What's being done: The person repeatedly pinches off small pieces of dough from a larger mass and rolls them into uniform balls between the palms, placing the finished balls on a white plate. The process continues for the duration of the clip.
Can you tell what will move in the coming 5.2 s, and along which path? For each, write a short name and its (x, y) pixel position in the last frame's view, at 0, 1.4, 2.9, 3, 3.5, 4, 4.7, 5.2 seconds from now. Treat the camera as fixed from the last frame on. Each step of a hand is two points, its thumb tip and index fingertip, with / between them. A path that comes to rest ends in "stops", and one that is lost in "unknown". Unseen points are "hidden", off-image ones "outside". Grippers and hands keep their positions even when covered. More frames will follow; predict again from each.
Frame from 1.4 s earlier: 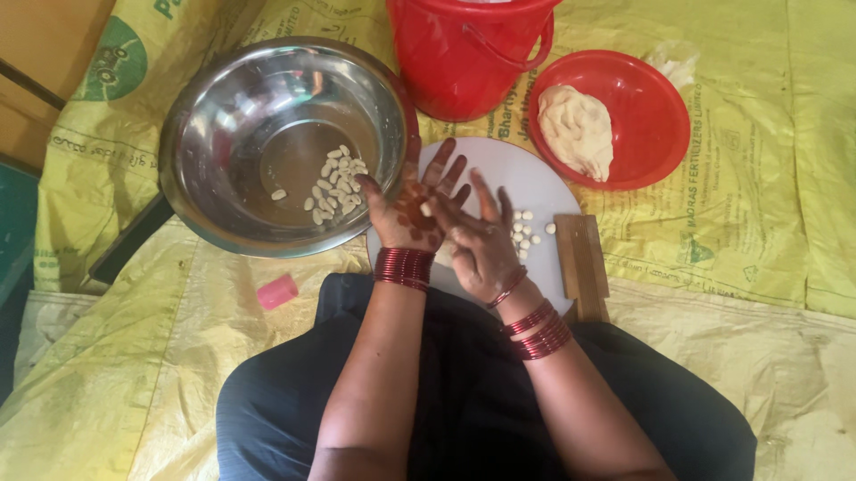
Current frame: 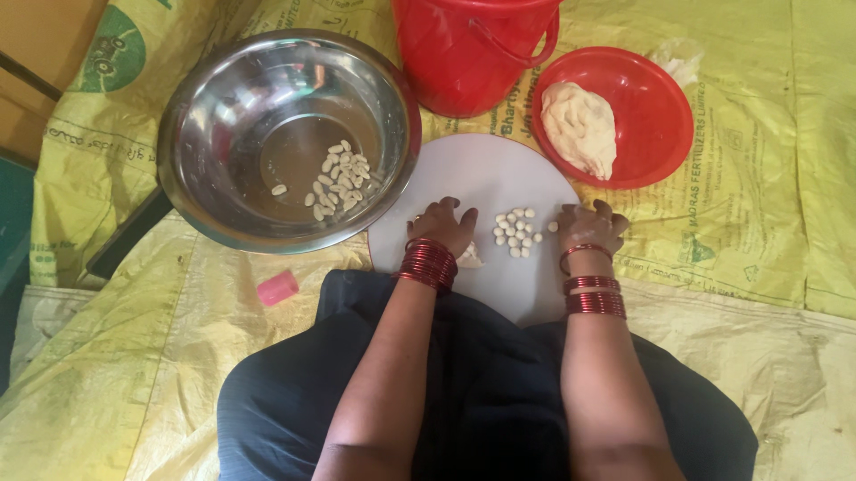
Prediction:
left hand: (475, 212)/(454, 205) (441, 238)/(434, 232) (473, 249)/(466, 239) (469, 227)/(471, 222) (401, 172)/(476, 151) (430, 185)/(492, 172) (418, 183)/(488, 166) (402, 176)/(472, 155)
right hand: (561, 215)/(568, 210) (470, 245)/(470, 232) (488, 209)/(479, 198) (491, 220)/(481, 197) (460, 244)/(459, 225) (464, 279)/(470, 224) (453, 276)/(463, 206) (451, 294)/(458, 223)

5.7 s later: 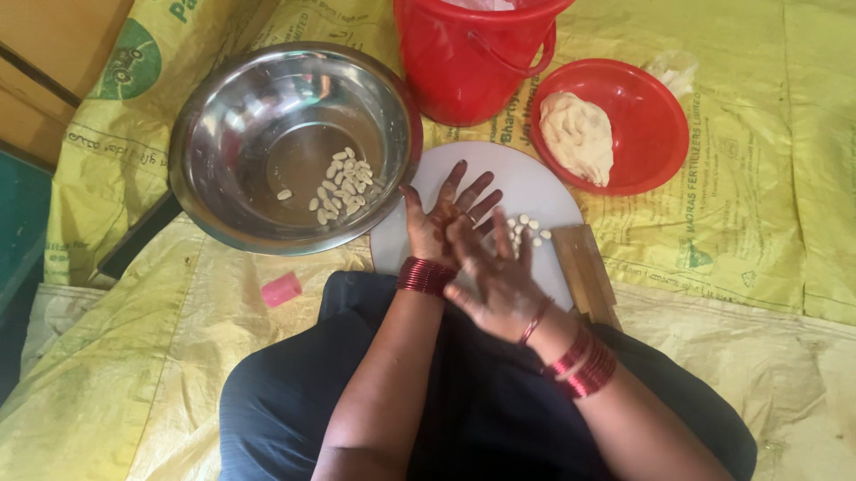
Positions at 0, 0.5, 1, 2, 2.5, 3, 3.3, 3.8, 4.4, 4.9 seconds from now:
small dough piece: hidden (463, 231) (467, 232) (443, 227) (432, 225) hidden hidden hidden hidden hidden
left hand: (398, 187)/(463, 166) (399, 189)/(467, 167) (406, 192)/(477, 173) (419, 199)/(444, 197) (367, 189)/(433, 163) (392, 185)/(464, 161) (378, 188)/(438, 157) (396, 190)/(454, 166) (440, 188)/(456, 181) (454, 257)/(462, 247)
right hand: (446, 291)/(458, 225) (454, 280)/(475, 214) (471, 260)/(470, 218) (475, 257)/(474, 248) (466, 276)/(455, 259) (451, 262)/(451, 207) (447, 284)/(450, 224) (460, 246)/(457, 235) (501, 242)/(499, 236) (469, 261)/(479, 252)

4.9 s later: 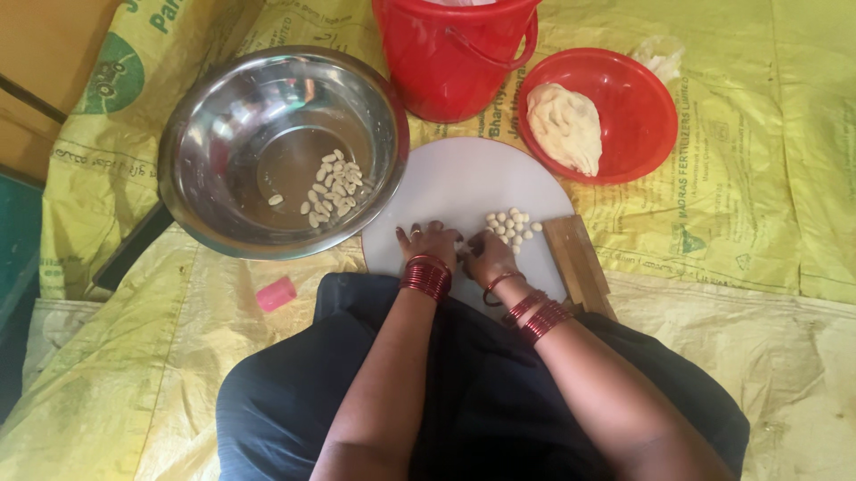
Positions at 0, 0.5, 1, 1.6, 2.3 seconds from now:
left hand: (448, 249)/(457, 239) (459, 246)/(461, 245) (467, 246)/(463, 245) (451, 210)/(464, 199) (365, 187)/(424, 156)
right hand: (464, 253)/(473, 243) (468, 248)/(471, 243) (476, 252)/(477, 252) (484, 228)/(476, 219) (459, 274)/(436, 222)

